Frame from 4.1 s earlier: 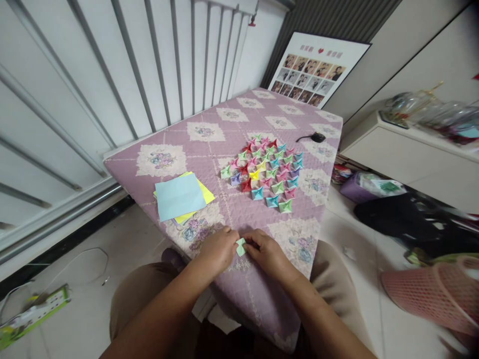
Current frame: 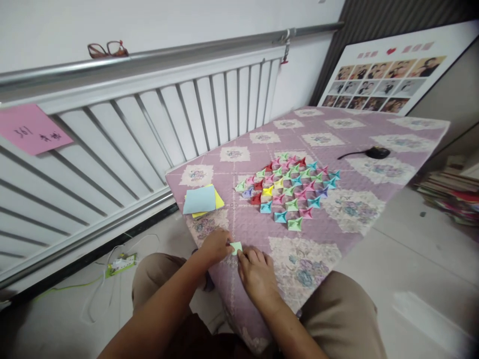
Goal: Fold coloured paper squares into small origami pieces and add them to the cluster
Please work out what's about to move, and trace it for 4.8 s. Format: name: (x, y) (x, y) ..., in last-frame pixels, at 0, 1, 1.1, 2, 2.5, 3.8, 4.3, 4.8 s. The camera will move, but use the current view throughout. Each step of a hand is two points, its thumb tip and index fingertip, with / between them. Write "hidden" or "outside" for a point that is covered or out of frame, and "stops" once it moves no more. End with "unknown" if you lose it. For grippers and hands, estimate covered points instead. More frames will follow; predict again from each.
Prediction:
light green origami piece: (237, 247) (249, 256) (252, 259) (255, 273) (254, 270) stops
left hand: (231, 248)/(231, 244) (245, 263)/(246, 252) (247, 263)/(248, 258) (250, 277)/(252, 277) (249, 276)/(252, 277) (248, 268)/(245, 272) (247, 267)/(243, 267) (249, 268)/(243, 268)
right hand: (241, 262)/(237, 251) (253, 261)/(247, 259) (257, 262)/(252, 262) (261, 276)/(254, 274) (259, 276)/(256, 276) (257, 268)/(263, 274) stops

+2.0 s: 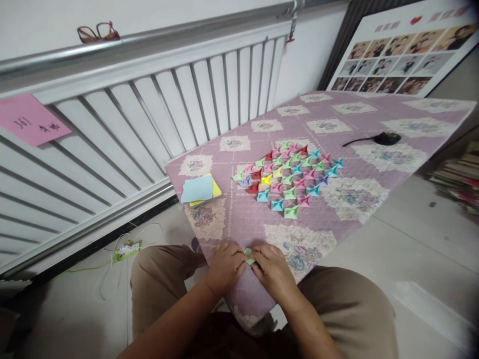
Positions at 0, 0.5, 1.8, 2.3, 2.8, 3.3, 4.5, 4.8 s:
left hand: (244, 261)/(247, 260) (243, 259)/(246, 260) (242, 252)/(239, 256) (241, 252)/(238, 252) (244, 252)/(239, 252) (247, 254)/(239, 251) (242, 255)/(238, 254) (243, 258)/(241, 253)
right hand: (254, 260)/(248, 258) (252, 259)/(249, 259) (252, 253)/(258, 258) (252, 251)/(257, 256) (251, 251)/(258, 256) (253, 251)/(257, 253) (258, 250)/(260, 240) (257, 258)/(257, 246)

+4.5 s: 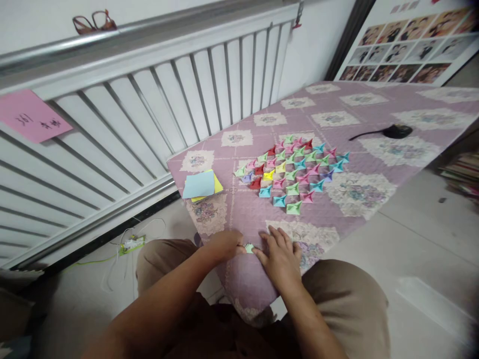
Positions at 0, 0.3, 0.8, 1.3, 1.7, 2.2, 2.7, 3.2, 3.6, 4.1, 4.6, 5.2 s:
light green origami piece: (249, 248) (251, 247) (254, 250) (253, 250) (255, 251) (257, 250) (259, 242) (260, 242) (263, 244) (256, 245) (266, 247) (285, 241)
left hand: (244, 250)/(240, 249) (244, 253)/(243, 248) (247, 250)/(247, 251) (248, 248)/(249, 250) (249, 248)/(251, 250) (249, 245)/(253, 249) (242, 242)/(245, 242) (243, 242)/(246, 243) (250, 245)/(255, 240) (251, 246)/(256, 243) (253, 250)/(260, 242) (275, 249)/(280, 240)
right hand: (259, 246)/(262, 235) (258, 253)/(259, 241) (259, 250)/(256, 245) (257, 250)/(256, 252) (258, 249)/(256, 251) (263, 247)/(261, 252) (271, 244)/(270, 248) (273, 242)/(271, 245) (274, 245)/(273, 241) (265, 244)/(261, 244) (282, 241)/(278, 239) (304, 241)/(299, 237)

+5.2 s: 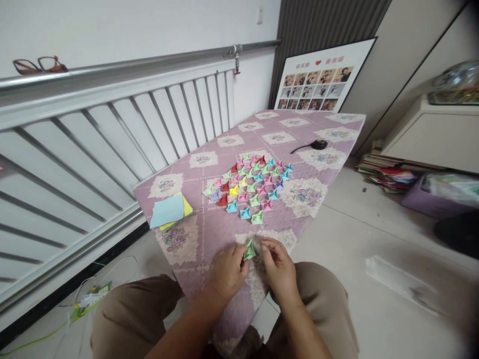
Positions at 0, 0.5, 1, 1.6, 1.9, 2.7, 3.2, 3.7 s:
left hand: (244, 262)/(248, 251) (219, 236)/(220, 227) (218, 223)/(218, 216) (219, 223)/(220, 218) stops
right hand: (264, 247)/(260, 244) (254, 255)/(253, 257) (245, 261)/(246, 261) (254, 248)/(251, 249) (250, 247)/(248, 251) (247, 243)/(241, 247) (252, 244)/(249, 247) (244, 258)/(244, 259)

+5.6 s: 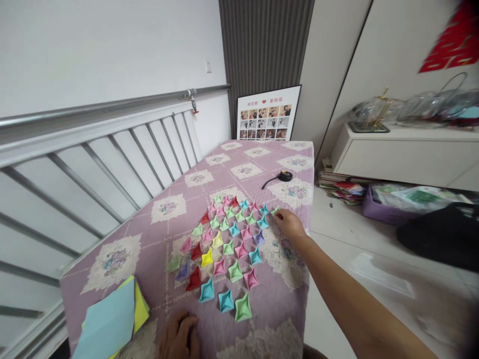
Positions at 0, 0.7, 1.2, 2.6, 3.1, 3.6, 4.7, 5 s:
light blue paper square: (107, 323) (107, 323) (107, 323) (107, 323) (107, 323) (104, 314) (109, 312) (111, 309)
right hand: (276, 217)/(275, 219) (275, 219)/(275, 216) (288, 229)/(286, 227) outside/(256, 349) outside outside outside outside

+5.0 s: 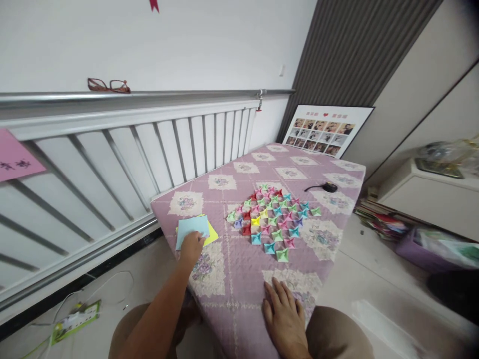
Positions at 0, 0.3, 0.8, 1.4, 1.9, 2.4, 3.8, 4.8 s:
light blue paper square: (192, 230) (192, 230) (206, 232) (243, 288) (245, 295) (243, 285) stops
left hand: (203, 237)/(201, 241) (201, 235)/(201, 240) (208, 252)/(213, 252) (258, 316)/(259, 318) (230, 320)/(230, 290) (227, 294)/(225, 296) (245, 313)/(249, 295) (228, 297)/(233, 278)
right hand: (268, 301)/(266, 284) (268, 301)/(266, 284) (268, 301)/(266, 284) (270, 311)/(261, 292) (271, 312)/(261, 302) (263, 298)/(261, 290) (259, 291)/(263, 292) (247, 304)/(242, 289)

